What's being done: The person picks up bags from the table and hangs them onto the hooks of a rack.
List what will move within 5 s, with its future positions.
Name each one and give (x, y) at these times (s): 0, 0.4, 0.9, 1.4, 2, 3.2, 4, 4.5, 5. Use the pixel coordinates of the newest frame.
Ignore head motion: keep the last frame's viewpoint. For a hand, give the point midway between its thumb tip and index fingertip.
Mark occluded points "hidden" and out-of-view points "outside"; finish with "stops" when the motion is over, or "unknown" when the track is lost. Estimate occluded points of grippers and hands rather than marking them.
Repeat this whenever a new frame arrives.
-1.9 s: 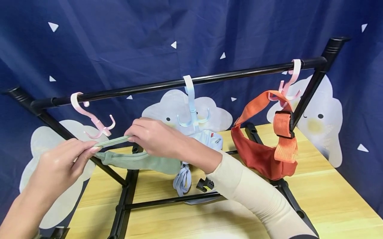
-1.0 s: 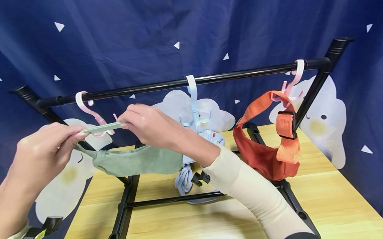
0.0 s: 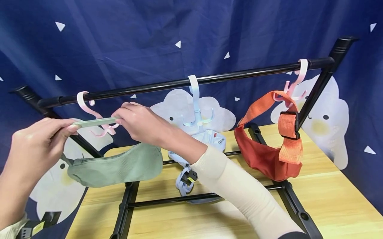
green corduroy shoulder bag: (117, 168) (117, 169) (116, 172) (114, 179) (114, 187) (116, 189) stops
left hand: (72, 125) (71, 128) (71, 133) (66, 140) (79, 148) (87, 153) (79, 160) (77, 159) (75, 161)
right hand: (113, 120) (113, 123) (112, 128) (115, 136) (118, 143) (125, 148) (136, 148) (151, 150) (166, 158)

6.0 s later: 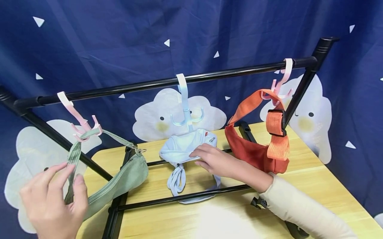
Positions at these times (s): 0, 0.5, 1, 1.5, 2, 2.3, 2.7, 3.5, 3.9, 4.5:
left hand: (69, 172) (108, 174) (143, 178) (158, 175) (167, 178) (170, 180) (177, 184) (181, 191) (182, 191) (175, 184)
right hand: (192, 162) (201, 164) (207, 166) (211, 170) (211, 177) (212, 180) (212, 183) (212, 187) (214, 187) (214, 173)

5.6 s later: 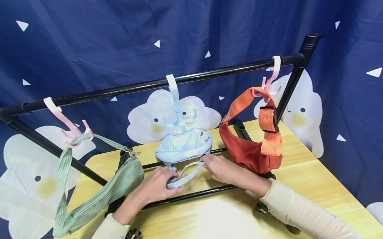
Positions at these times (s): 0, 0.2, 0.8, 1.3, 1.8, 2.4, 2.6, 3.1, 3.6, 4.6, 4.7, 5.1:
light blue waist bag: (184, 147) (184, 147) (184, 147) (184, 148) (183, 148) (184, 149) (184, 149) (182, 150) (183, 151) (189, 168) (190, 171) (188, 155)
left hand: (178, 185) (181, 184) (182, 180) (180, 179) (180, 177) (177, 170) (176, 169) (172, 161) (170, 156) (162, 145) (162, 145) (161, 139)
right hand: (202, 165) (201, 165) (194, 172) (190, 175) (194, 176) (197, 168) (197, 164) (198, 153) (200, 146) (202, 128) (202, 127) (204, 118)

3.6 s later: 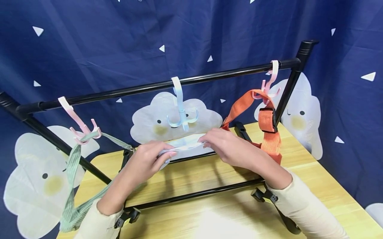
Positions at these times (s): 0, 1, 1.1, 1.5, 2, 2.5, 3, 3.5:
light blue waist bag: (186, 150) (192, 166) (193, 168) (190, 153) stops
left hand: (173, 154) (167, 143) (167, 143) (166, 137) (166, 129) (164, 124) (164, 124) (165, 127)
right hand: (202, 145) (204, 127) (204, 126) (206, 118) (204, 107) (200, 100) (198, 98) (197, 102)

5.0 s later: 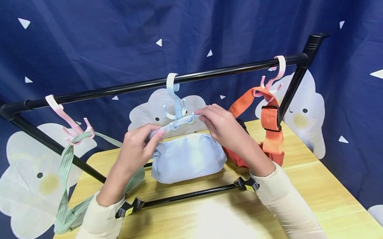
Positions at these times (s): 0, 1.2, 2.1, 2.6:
right hand: (196, 116) (196, 123) (199, 120) (205, 122)

